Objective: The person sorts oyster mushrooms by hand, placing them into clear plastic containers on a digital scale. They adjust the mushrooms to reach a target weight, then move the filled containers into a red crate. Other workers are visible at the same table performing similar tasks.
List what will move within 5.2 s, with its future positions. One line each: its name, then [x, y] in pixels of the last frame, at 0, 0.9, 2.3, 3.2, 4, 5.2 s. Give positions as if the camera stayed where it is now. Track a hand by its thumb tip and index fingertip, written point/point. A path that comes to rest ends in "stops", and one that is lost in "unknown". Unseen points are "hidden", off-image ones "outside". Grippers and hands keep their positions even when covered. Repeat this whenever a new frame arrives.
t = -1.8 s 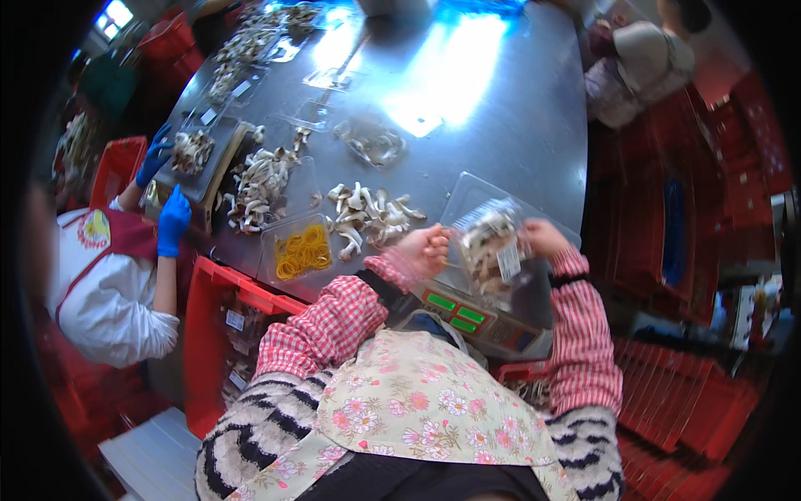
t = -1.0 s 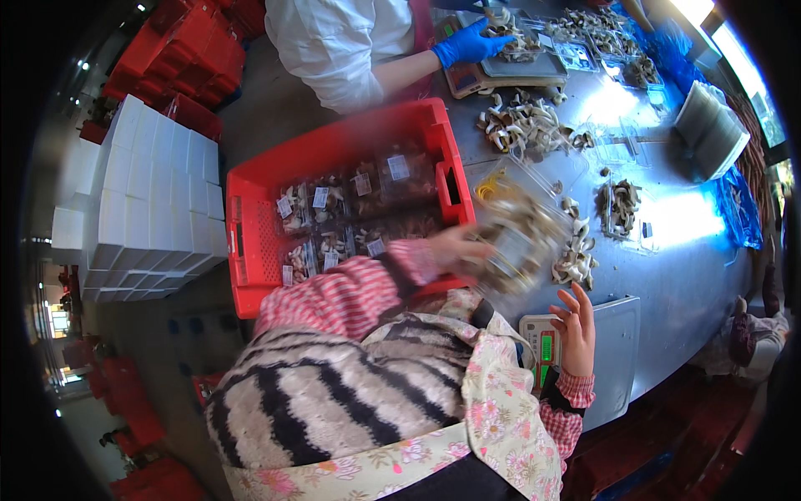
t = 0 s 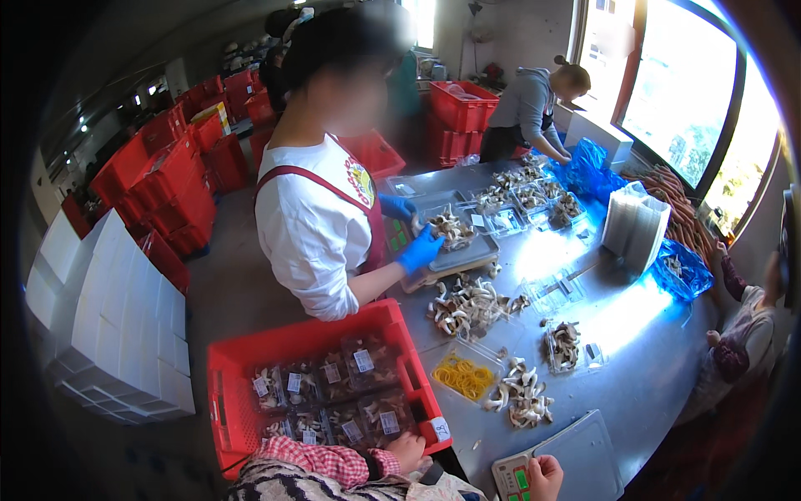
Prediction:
open clear clamshell of mushrooms: [566, 347] [566, 347] [566, 347] [566, 347] [566, 347] [595, 392]
left hand: [429, 458]/[420, 445] [432, 442]/[428, 432] [425, 445]/[422, 435] [408, 446]/[406, 439] stops
right hand: [533, 459]/[529, 465] [502, 489]/outside outside [549, 473]/[538, 486] [557, 371]/[553, 372] [599, 424]/[593, 426]

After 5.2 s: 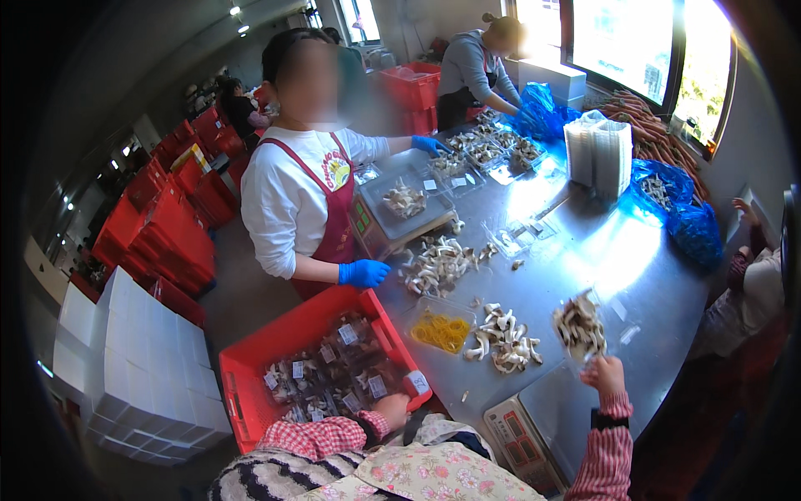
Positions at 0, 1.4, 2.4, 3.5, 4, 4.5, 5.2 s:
open clear clamshell of mushrooms: [583, 326] [586, 400] [576, 403] [590, 401] [590, 401] [590, 401] [592, 410]
white-stemmed oyster mushroom: hidden hidden hidden hidden [556, 413] [547, 401] [577, 387]
left hand: [408, 414]/[406, 406] [551, 385]/[546, 385] [531, 396]/[526, 397] [559, 413]/[555, 411] [559, 419]/[554, 415] [537, 397]/[533, 396] [571, 393]/[578, 390]
right hand: [596, 360]/[590, 363] [567, 444]/[570, 443] [562, 446]/[567, 446] [568, 422]/[583, 420] [574, 426]/[582, 423] [574, 430]/[581, 429] [578, 439]/[584, 435]

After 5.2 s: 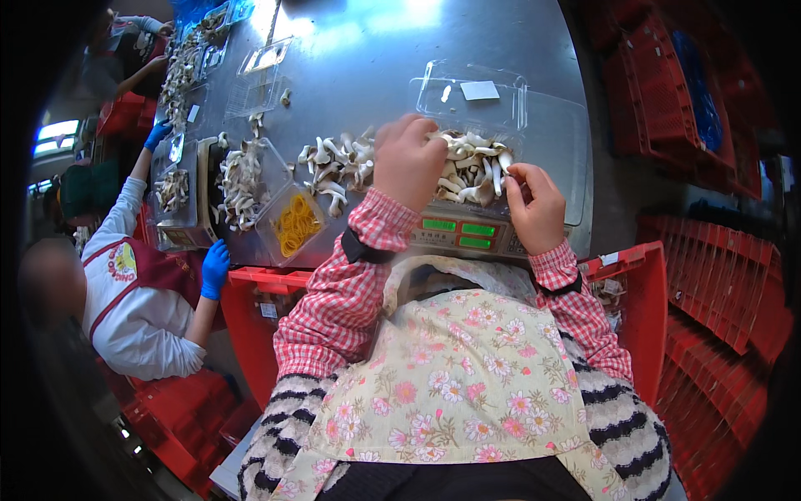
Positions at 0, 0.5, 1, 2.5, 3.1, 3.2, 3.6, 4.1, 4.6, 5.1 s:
open clear clamshell of mushrooms: [469, 155] [465, 154] [462, 155] [485, 160] stops
left hand: [441, 148]/[443, 138] [395, 162]/[388, 158] [412, 162]/[405, 154] [421, 190]/[415, 187] [434, 161]/[446, 146] [440, 157]/[457, 147] [451, 176]/[458, 160] [447, 154]/[443, 143] [399, 128]/[388, 127] [426, 187]/[428, 188]
right hand: [511, 179]/[513, 170] [515, 176]/[520, 165] [512, 178]/[514, 170] [529, 191]/[533, 180] [527, 190]/[531, 180] [528, 191]/[531, 181] [529, 195]/[533, 184] [527, 193]/[532, 183] [525, 190]/[529, 181] [525, 209]/[533, 205]

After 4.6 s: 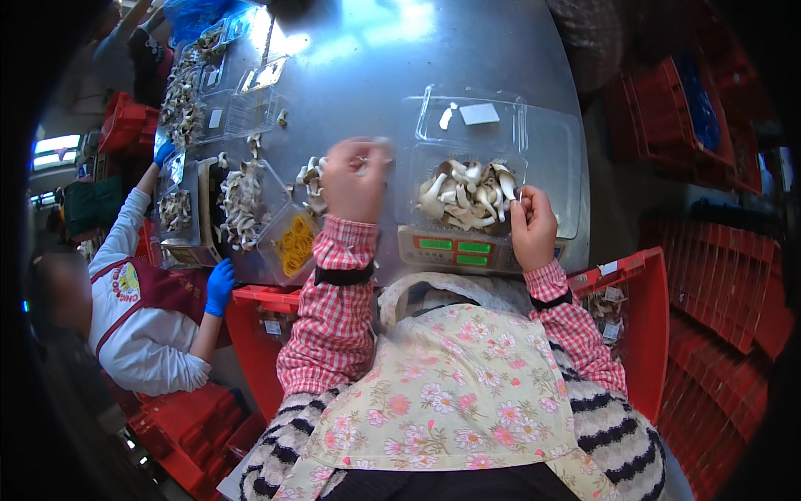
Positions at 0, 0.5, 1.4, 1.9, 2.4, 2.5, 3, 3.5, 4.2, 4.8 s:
open clear clamshell of mushrooms: [469, 182] [470, 178] [455, 175] stops
left hand: [382, 148]/[373, 147] [414, 204]/[417, 205] [402, 200]/[404, 198] [387, 186]/[382, 181] [377, 197]/[376, 195] [374, 197]/[374, 195] [368, 201]/[368, 199] [378, 214]/[377, 212] [398, 202]/[398, 203] [413, 185]/[404, 172]
right hand: [514, 203]/[518, 193] [512, 222]/[521, 217] [503, 207]/[508, 203] [492, 172]/[499, 167] [472, 163]/[479, 162] [477, 164]/[483, 163] [455, 200]/[462, 194] [458, 160]/[455, 151] [503, 185]/[506, 192] [502, 189]/[508, 196]

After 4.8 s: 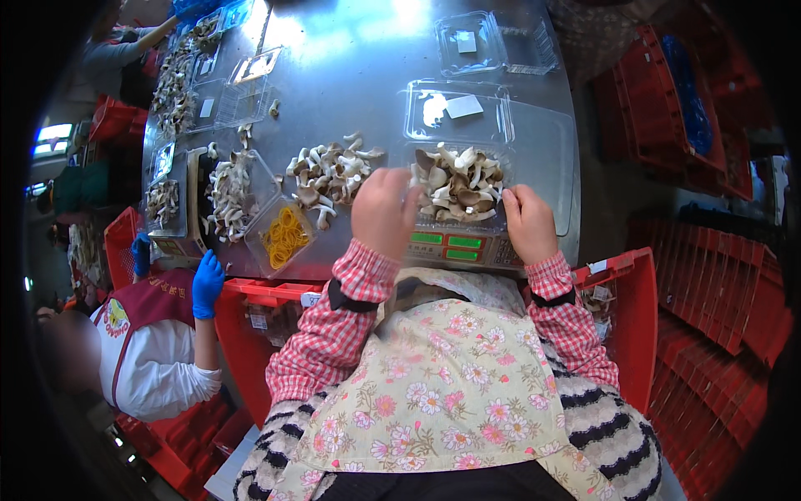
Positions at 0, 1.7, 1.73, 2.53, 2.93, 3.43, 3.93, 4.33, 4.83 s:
left hand: [420, 188]/[411, 175] [419, 177]/[411, 165] [435, 178]/[429, 163] [449, 216]/[448, 214] [443, 217]/[437, 214] [414, 231]/[407, 231] [406, 234]/[399, 233] [432, 224]/[424, 226] [477, 225]/[467, 225]
right hand: [508, 194]/[512, 200] [521, 205]/[524, 208] [521, 205]/[524, 208] [497, 192]/[505, 196] [467, 175]/[467, 168] [477, 164]/[479, 163] [484, 141]/[479, 125] unknown

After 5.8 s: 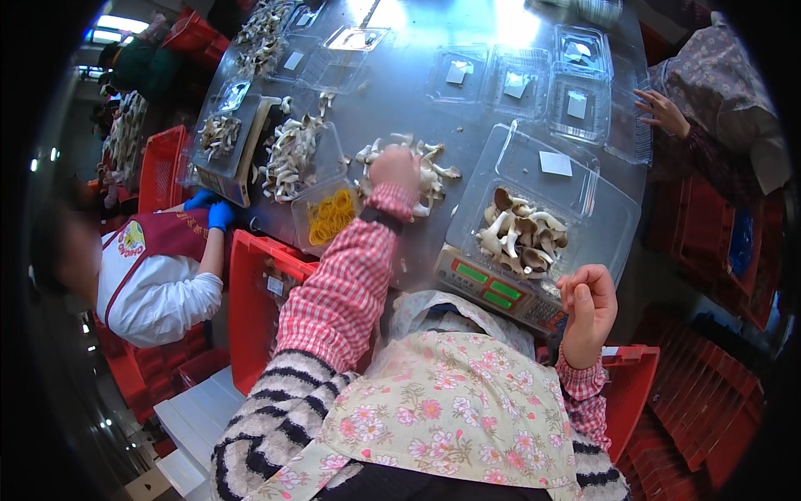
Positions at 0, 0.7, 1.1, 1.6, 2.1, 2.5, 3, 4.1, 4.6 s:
left hand: [422, 154]/[408, 160] [403, 170]/[415, 174] [393, 167]/[389, 167] [380, 128]/[381, 129] [362, 151]/[352, 154] [427, 175]/[420, 155] [371, 168]/[364, 158] [481, 220]/[478, 225] [465, 223]/[462, 224]
right hand: [576, 287]/[572, 281] [484, 257]/[482, 256] [490, 262]/[484, 260] [526, 265]/[522, 263] [528, 271]/[523, 268] [535, 279]/[530, 276] [539, 279]/[536, 278] [566, 263]/[562, 262] [573, 261]/[570, 260]

